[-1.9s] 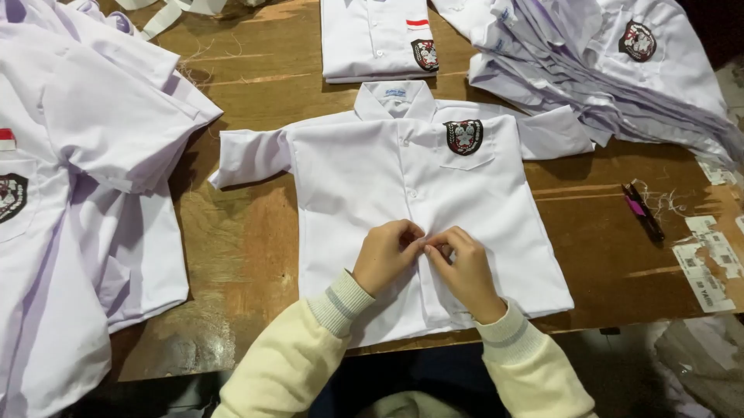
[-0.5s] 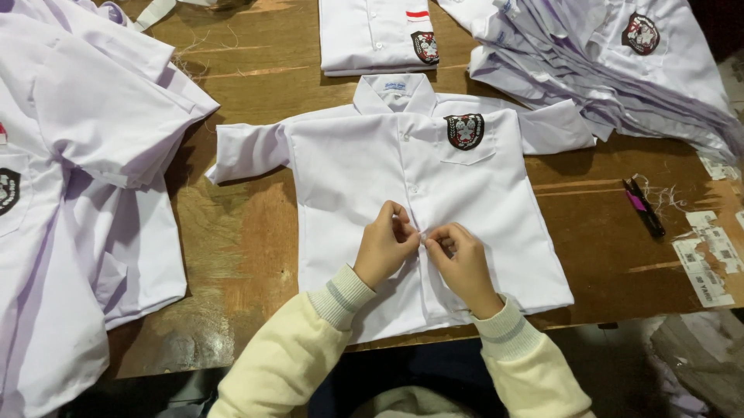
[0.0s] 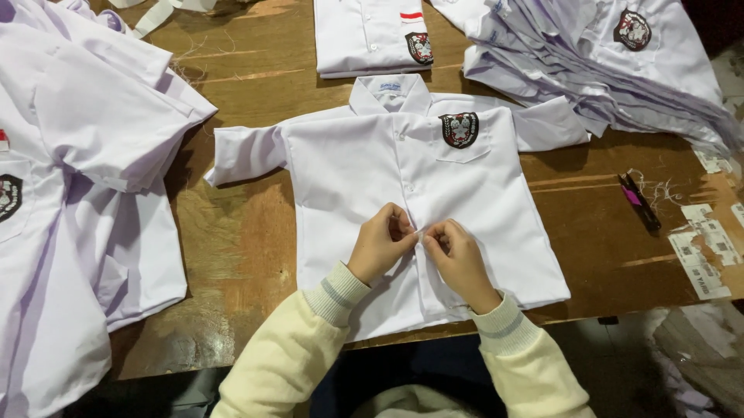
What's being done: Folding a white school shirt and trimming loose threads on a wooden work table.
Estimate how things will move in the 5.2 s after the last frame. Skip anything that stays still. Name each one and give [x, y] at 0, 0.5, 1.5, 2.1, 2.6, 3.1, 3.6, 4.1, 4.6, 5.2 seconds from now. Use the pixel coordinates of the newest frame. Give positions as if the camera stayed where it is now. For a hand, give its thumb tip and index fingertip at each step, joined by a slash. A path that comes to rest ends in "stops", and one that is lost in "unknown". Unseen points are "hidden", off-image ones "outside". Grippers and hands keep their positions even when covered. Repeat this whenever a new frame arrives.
left hand: [418, 238]/[406, 226] [408, 231]/[409, 217] [401, 226]/[407, 205] [408, 231]/[404, 213] [389, 204]/[390, 198] [412, 218]/[426, 191] [425, 231]/[426, 190] [413, 217]/[425, 190] [423, 229]/[424, 189] [356, 199]/[366, 179]
right hand: [426, 237]/[428, 238] [403, 303]/[410, 266] [430, 315]/[431, 315] [437, 317]/[438, 310] [437, 330]/[432, 311] [407, 331]/[416, 277] [413, 296]/[417, 257] [408, 324]/[417, 281] [412, 360]/[423, 309] [515, 315]/[517, 269]

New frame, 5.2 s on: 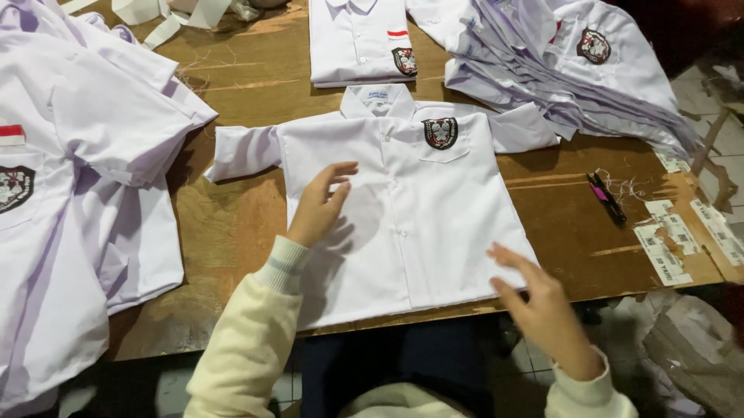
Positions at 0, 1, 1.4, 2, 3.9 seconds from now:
white short-sleeved school shirt: [398, 200] [397, 253] [394, 223] [394, 228] outside
left hand: [347, 184]/[356, 166] [276, 273]/[264, 288] [294, 167]/[286, 171] [298, 134]/[292, 120] outside
right hand: [491, 286]/[494, 246] [532, 265]/[522, 270] [502, 160]/[506, 147] [463, 128]/[477, 106] [666, 189]/[690, 140]

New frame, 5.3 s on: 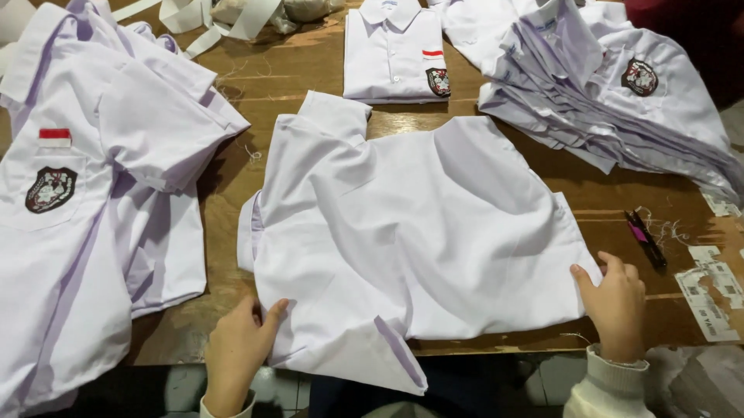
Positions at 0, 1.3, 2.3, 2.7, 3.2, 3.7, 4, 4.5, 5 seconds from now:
white short-sleeved school shirt: [413, 238] [405, 247] [409, 258] [405, 245] [405, 231] [400, 220] [397, 218] [398, 225] [402, 237]
left hand: [282, 301]/[256, 329] [272, 165]/[266, 169] [290, 135]/[281, 141] [288, 124]/[281, 130] [290, 115]/[280, 123] [233, 223]/[230, 233] [221, 309]/[222, 335] [229, 321]/[223, 331] [244, 339]/[225, 336]
right hand: [575, 268]/[602, 256] [530, 151]/[536, 146] [535, 137]/[548, 138] [534, 132]/[549, 139] [529, 122]/[553, 128] [583, 199]/[594, 197] [591, 284]/[592, 307] [595, 310]/[596, 318] [602, 328]/[608, 322]

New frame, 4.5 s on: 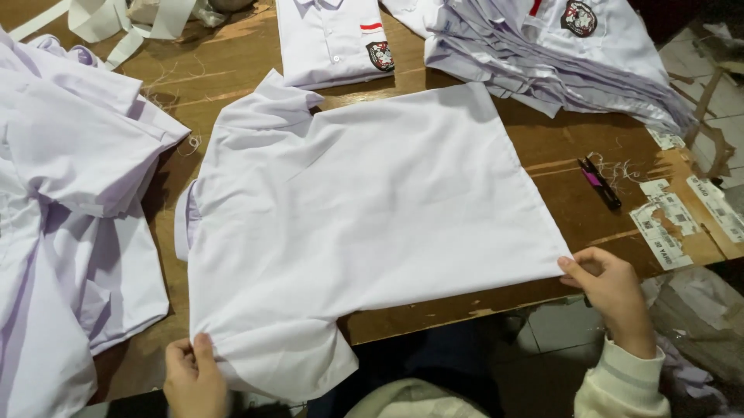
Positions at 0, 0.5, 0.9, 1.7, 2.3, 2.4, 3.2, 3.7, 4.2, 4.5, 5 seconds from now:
white short-sleeved school shirt: [360, 209] [366, 220] stops
left hand: [200, 337]/[198, 348] [219, 352]/[201, 353] [272, 283]/[257, 255] [284, 289]/[263, 253] [284, 290]/[264, 254] [284, 289]/[264, 254] [282, 290]/[266, 256] [333, 300]/[323, 261] [291, 307]/[276, 266] [280, 269]/[268, 241] [287, 267]/[270, 236]
right hand: [560, 261]/[562, 268] [569, 276]/[575, 270] [395, 277]/[397, 226] [556, 241]/[545, 211] [641, 201]/[643, 194] [652, 195]/[656, 190] [636, 207]/[634, 213] [387, 311]/[381, 264] [503, 262]/[517, 227] [393, 245]/[391, 213] [357, 214]/[361, 212]

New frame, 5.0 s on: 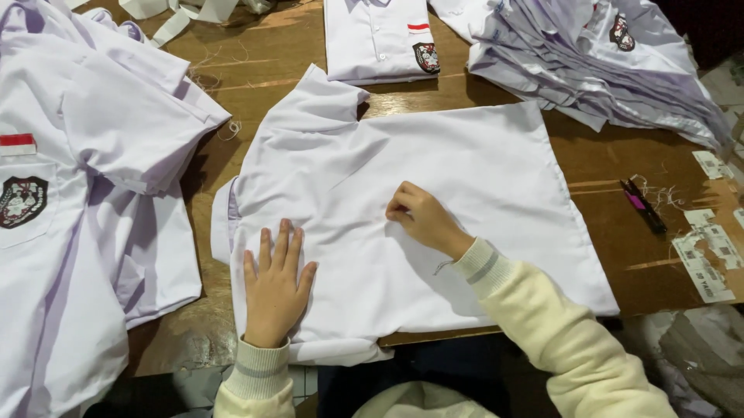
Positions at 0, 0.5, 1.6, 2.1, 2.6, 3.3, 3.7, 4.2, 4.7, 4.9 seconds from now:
left hand: [315, 262]/[300, 229] [315, 266]/[300, 229] [316, 245]/[306, 215] [357, 184]/[348, 157] [269, 127]/[252, 129] [252, 118]/[249, 125] [308, 107]/[307, 99] [354, 119]/[350, 113] [359, 118]/[356, 115] [359, 117]/[360, 110]
right hand: [387, 215]/[392, 213] [646, 171]/[641, 173] [586, 173]/[602, 137] [425, 153]/[425, 131] [525, 104]/[536, 104] [538, 106]/[543, 110] [531, 101]/[538, 107] [535, 104]/[539, 110] [537, 101]/[542, 109] [536, 102]/[546, 107]

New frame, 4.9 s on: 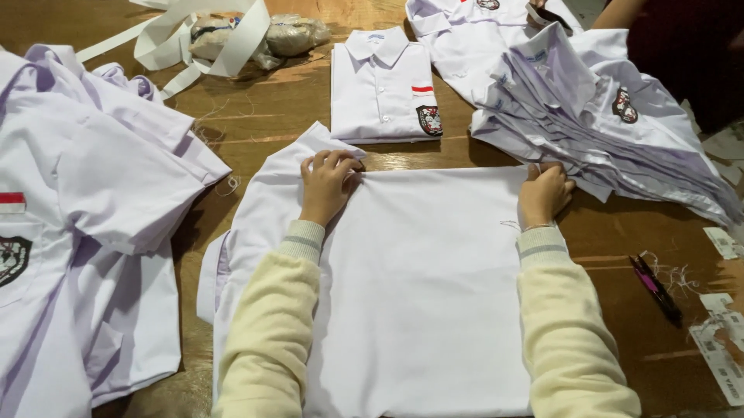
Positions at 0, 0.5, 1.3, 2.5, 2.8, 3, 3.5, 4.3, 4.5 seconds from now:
white short-sleeved school shirt: [395, 290] [398, 291] [398, 291] [383, 293] [372, 302] [372, 302] [372, 302] [397, 281] [392, 282]
left hand: [355, 176]/[356, 170] [359, 219]/[359, 198] [256, 184]/[260, 169] [211, 361]/[199, 372] [208, 365]/[198, 363] [269, 348]/[245, 325] [284, 364]/[264, 324] [243, 192]/[234, 204] [241, 196]/[230, 201]
right hand: [533, 167]/[543, 171] [384, 217]/[381, 191] [517, 191]/[525, 171] [259, 226]/[246, 197] [260, 212]/[254, 198] [253, 223]/[247, 204] [242, 231]/[237, 201] [454, 242]/[470, 219] [490, 231]/[508, 212]

